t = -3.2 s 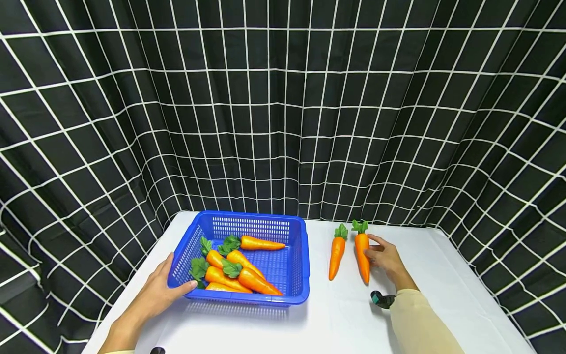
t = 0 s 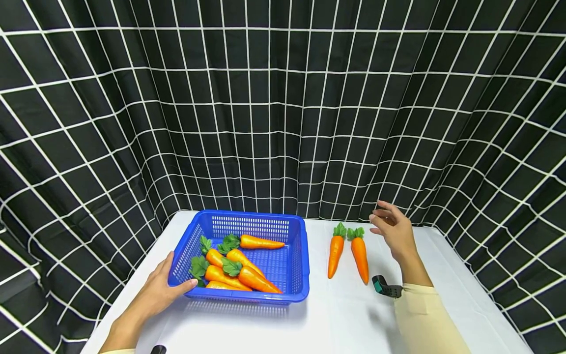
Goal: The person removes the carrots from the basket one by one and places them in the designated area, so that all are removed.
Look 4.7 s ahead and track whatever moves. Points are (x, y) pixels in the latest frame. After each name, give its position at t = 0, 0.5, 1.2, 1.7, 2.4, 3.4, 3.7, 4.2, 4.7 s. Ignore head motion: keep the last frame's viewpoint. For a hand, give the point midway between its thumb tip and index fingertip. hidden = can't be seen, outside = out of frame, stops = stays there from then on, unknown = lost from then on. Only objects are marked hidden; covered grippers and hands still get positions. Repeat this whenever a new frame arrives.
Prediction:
right hand: (379, 208) (376, 195) (354, 190) (329, 189) (303, 188) (273, 205) (268, 211) (261, 216) (255, 226)

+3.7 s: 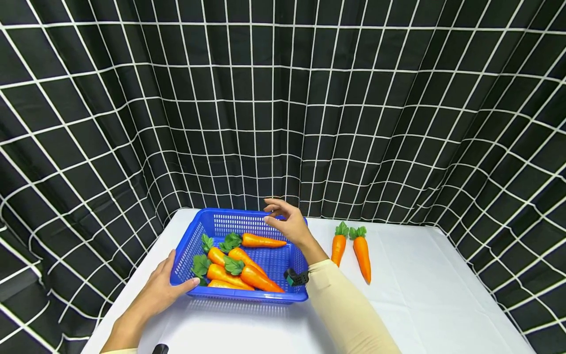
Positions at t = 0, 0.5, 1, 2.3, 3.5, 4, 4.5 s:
orange toy carrot with green leaves: (255, 278) (255, 278) (255, 278) (255, 278) (255, 284) (254, 277) (254, 266)
right hand: (271, 210) (264, 215) (257, 225) (248, 255) (251, 279) (250, 270) (250, 254)

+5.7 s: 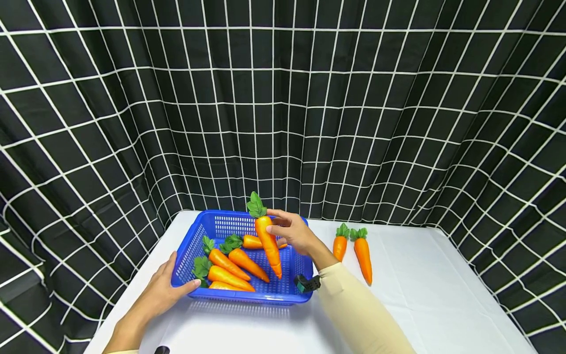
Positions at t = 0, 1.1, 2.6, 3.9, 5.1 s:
orange toy carrot with green leaves: (268, 240) (303, 233) (349, 234) (381, 235) (393, 246)
right hand: (271, 221) (309, 213) (360, 215) (391, 218) (403, 229)

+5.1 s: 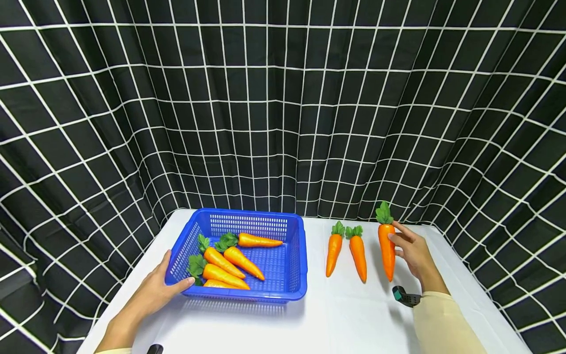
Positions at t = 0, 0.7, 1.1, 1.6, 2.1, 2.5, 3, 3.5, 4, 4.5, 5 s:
orange toy carrot with green leaves: (387, 244) (388, 249) (387, 250) (385, 253) stops
right hand: (397, 227) (396, 234) (393, 236) (391, 242) (391, 244) (391, 244) (392, 246) (398, 245) (401, 235) (396, 227) (388, 223)

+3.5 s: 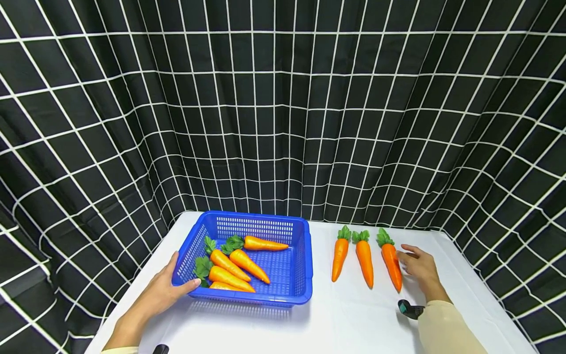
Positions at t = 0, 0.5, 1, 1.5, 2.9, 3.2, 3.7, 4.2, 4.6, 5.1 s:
right hand: (405, 250) (408, 240) (403, 231) (395, 227) (338, 208) (329, 203) (307, 195) (288, 196) (278, 201) (269, 206)

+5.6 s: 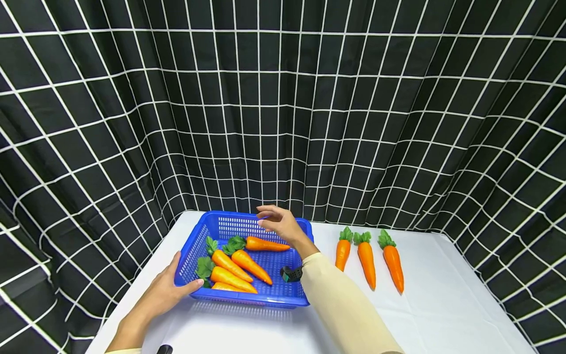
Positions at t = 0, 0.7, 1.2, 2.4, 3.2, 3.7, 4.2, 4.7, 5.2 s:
orange toy carrot with green leaves: (263, 245) (263, 245) (263, 245) (257, 254) (253, 255) (254, 248) (255, 241) (257, 234) (265, 229)
right hand: (264, 216) (259, 226) (260, 234) (260, 252) (257, 252) (259, 244) (261, 236) (267, 229) (276, 225)

